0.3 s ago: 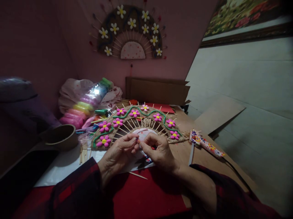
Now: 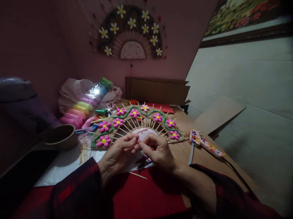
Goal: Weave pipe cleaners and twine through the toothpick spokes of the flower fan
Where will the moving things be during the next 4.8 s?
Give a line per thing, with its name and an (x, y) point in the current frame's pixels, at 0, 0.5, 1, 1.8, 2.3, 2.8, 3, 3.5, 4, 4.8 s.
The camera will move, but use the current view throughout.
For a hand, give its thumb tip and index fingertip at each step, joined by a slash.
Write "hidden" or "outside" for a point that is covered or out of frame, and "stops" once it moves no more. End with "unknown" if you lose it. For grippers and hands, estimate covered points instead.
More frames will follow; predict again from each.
right hand: (140, 144)/(142, 149) (139, 144)/(141, 149) (138, 143)/(140, 146) (140, 143)/(140, 145) (140, 143)/(141, 143) (141, 142)/(140, 142) (141, 142)/(140, 142) (141, 142)/(140, 142) (140, 142)/(140, 141) (140, 144)/(138, 142)

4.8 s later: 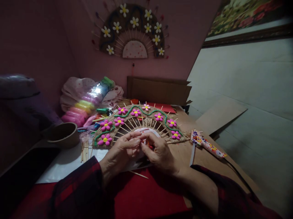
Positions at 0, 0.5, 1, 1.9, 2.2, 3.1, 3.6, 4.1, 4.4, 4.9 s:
purple bead with orange thread tassel: (141, 140) (141, 140) (140, 140) (138, 145) (141, 141) (151, 136) (151, 145) (149, 157) stops
left hand: (141, 141)/(141, 134) (141, 137)/(139, 142) (137, 135)/(137, 141) (139, 135)/(138, 140) (139, 132)/(143, 136) (152, 151)/(148, 156) (144, 141)/(143, 143) (144, 140)/(142, 142) (137, 136)/(138, 136) (143, 139)/(141, 141)
right hand: (142, 143)/(139, 141) (142, 142)/(139, 140) (140, 145)/(138, 141) (138, 146)/(140, 148) (142, 139)/(143, 141) (154, 124)/(154, 127) (149, 134)/(152, 136) (142, 149)/(145, 149) (142, 144)/(145, 146) (143, 144)/(144, 147)

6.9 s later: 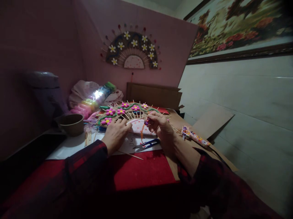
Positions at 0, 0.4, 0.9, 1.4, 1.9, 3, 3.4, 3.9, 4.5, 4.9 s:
purple bead with orange thread tassel: (146, 123) (143, 125) (152, 116) (148, 121) (148, 121) (147, 123) (147, 123) (147, 123) (151, 118) (147, 120)
left hand: (126, 129)/(129, 129) (144, 126)/(143, 132) (138, 133)/(138, 141) (144, 127)/(145, 128) (144, 135)/(144, 134) (145, 135)/(143, 135) (145, 132)/(144, 134) (143, 137)/(142, 135) (139, 133)/(139, 129) (147, 132)/(147, 131)
right hand: (150, 115)/(150, 118) (146, 117)/(147, 120) (157, 110)/(157, 112) (151, 113)/(152, 115) (151, 113)/(151, 116) (150, 114)/(151, 116) (150, 114)/(151, 116) (149, 114)/(150, 117) (155, 111)/(156, 113) (150, 114)/(152, 116)

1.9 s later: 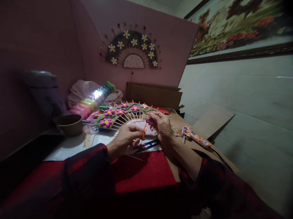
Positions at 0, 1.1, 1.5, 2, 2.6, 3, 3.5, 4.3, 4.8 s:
left hand: (144, 135)/(144, 134) (145, 135)/(143, 135) (145, 132)/(144, 134) (143, 137)/(142, 136) (139, 133)/(139, 129) (147, 133)/(147, 131) (146, 137)/(144, 136) (145, 132)/(143, 130) (147, 136)/(146, 137)

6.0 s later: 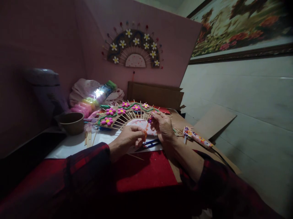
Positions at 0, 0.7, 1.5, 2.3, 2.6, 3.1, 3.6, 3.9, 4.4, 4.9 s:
purple bead with orange thread tassel: (149, 122) (151, 120) (145, 128) (123, 113) (124, 115) (123, 118) (122, 117) (122, 117) (130, 129) (130, 129)
loose wooden skewer: (134, 156) (134, 156) (134, 156) (122, 150) (125, 140) (126, 141) (120, 145) (128, 132) (146, 122) (144, 125)
left hand: (147, 136)/(145, 137) (139, 135)/(142, 131) (147, 127)/(146, 133) (128, 105)/(126, 106) (127, 105)/(125, 106) (129, 109)/(127, 112) (129, 108)/(127, 112) (127, 109)/(126, 112) (134, 122)/(132, 120) (133, 122)/(133, 120)
right hand: (153, 113)/(153, 116) (155, 111)/(155, 114) (144, 121)/(144, 123) (132, 155)/(131, 156) (132, 150)/(130, 151) (131, 151)/(131, 153) (130, 147)/(128, 148) (135, 140)/(131, 140) (140, 126)/(140, 124) (138, 129)/(137, 127)

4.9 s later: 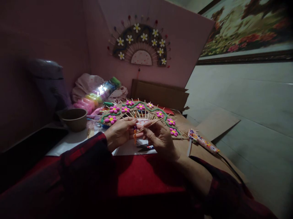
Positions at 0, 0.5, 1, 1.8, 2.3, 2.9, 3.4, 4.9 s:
loose wooden skewer: (150, 125) (149, 126) (148, 126) (143, 136) (151, 126) (147, 128) (151, 124) (153, 124)
right hand: (144, 130)/(144, 127) (144, 129)/(145, 127) (144, 129)/(144, 128) (139, 145)/(139, 145) (146, 129)/(146, 128) (140, 136)/(140, 134) (147, 128)/(148, 128) (148, 126)/(148, 125)

